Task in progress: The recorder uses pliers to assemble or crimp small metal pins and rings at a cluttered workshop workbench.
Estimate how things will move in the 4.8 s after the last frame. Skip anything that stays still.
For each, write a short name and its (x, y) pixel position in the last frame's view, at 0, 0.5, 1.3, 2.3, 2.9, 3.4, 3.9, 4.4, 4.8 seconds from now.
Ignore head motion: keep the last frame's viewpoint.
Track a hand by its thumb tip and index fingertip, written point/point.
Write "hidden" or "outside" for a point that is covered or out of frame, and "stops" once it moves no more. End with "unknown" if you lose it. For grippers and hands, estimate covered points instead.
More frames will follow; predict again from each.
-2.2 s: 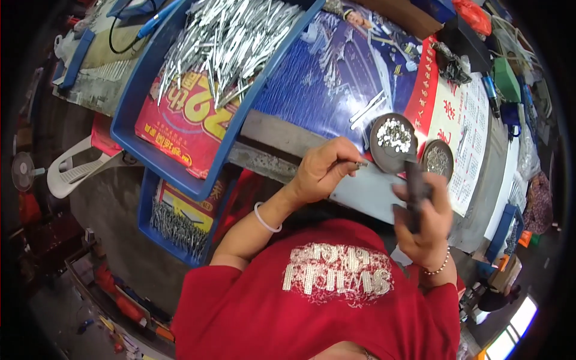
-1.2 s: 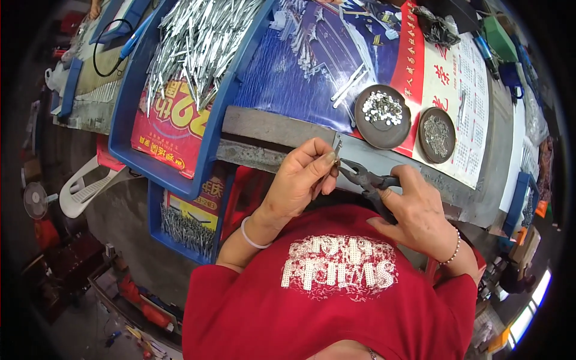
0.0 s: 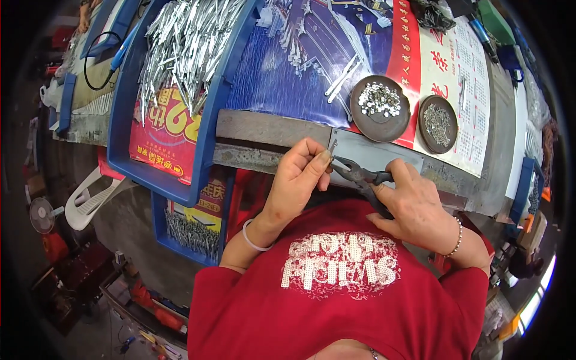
black pliers: (363, 178) (362, 185) (361, 180) (370, 172) (347, 186) (355, 182) (391, 187) (384, 177) (382, 151)
slim metal pin: (332, 149) (332, 152) (330, 153) (286, 179) hidden hidden hidden hidden hidden
slim metal pin: (345, 81) (345, 81) (345, 81) hidden hidden hidden (352, 63) (297, 90) (336, 133)
left hand: (325, 154)/(327, 161) (326, 156)/(326, 163) (325, 157)/(325, 164) (276, 189)/(281, 177) (168, 223)/(167, 221) (279, 202)/(278, 194) (352, 68)/(338, 64) (305, 90)/(300, 82) (340, 137)/(339, 131)
right hand: (377, 220)/(380, 193) (376, 233)/(377, 211) (377, 214)/(380, 194) (378, 205)/(375, 197) (356, 220)/(354, 209) (362, 215)/(361, 205) (387, 221)/(384, 210) (379, 209)/(377, 194) (376, 186)/(375, 169)

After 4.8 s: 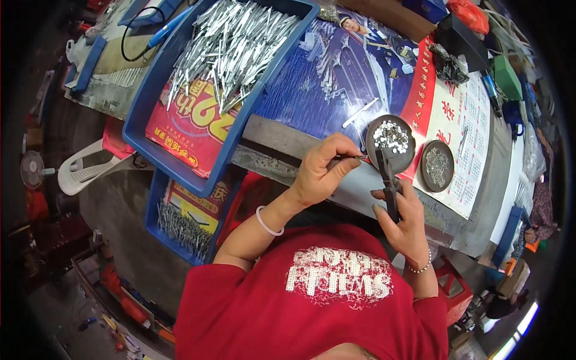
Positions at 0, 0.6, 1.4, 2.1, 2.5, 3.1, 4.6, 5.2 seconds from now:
black pliers: (388, 180) (404, 185) (373, 199) (371, 209) (367, 202) (367, 211) (363, 208) (359, 215)
slim metal pin: (353, 157) (352, 160) (350, 167) (349, 172) (346, 171) (345, 172) (345, 177) (316, 184)
left hand: (356, 161)/(356, 156) (349, 162)/(351, 158) (342, 172)/(344, 175) (343, 176)/(340, 181) (339, 174)/(338, 179) (338, 175)/(338, 179) (337, 179)/(337, 186) (312, 189)/(312, 191)
right hand: (378, 210)/(379, 194) (389, 204)/(400, 193) (376, 237)/(382, 211) (376, 258)/(363, 233) (370, 240)/(377, 218) (372, 250)/(371, 235) (368, 238)/(376, 222) (367, 254)/(356, 231)

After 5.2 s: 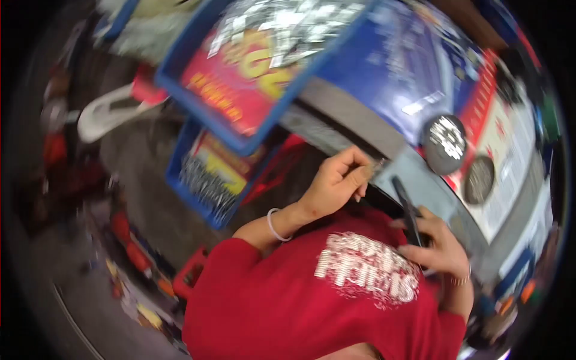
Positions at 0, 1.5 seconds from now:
black pliers: (408, 211) (438, 227)
slim metal pin: (423, 103) (439, 94)
left hand: (369, 170)/(367, 173) (434, 96)/(441, 86)
right hand: (405, 255)/(399, 227) (421, 253)/(421, 242)

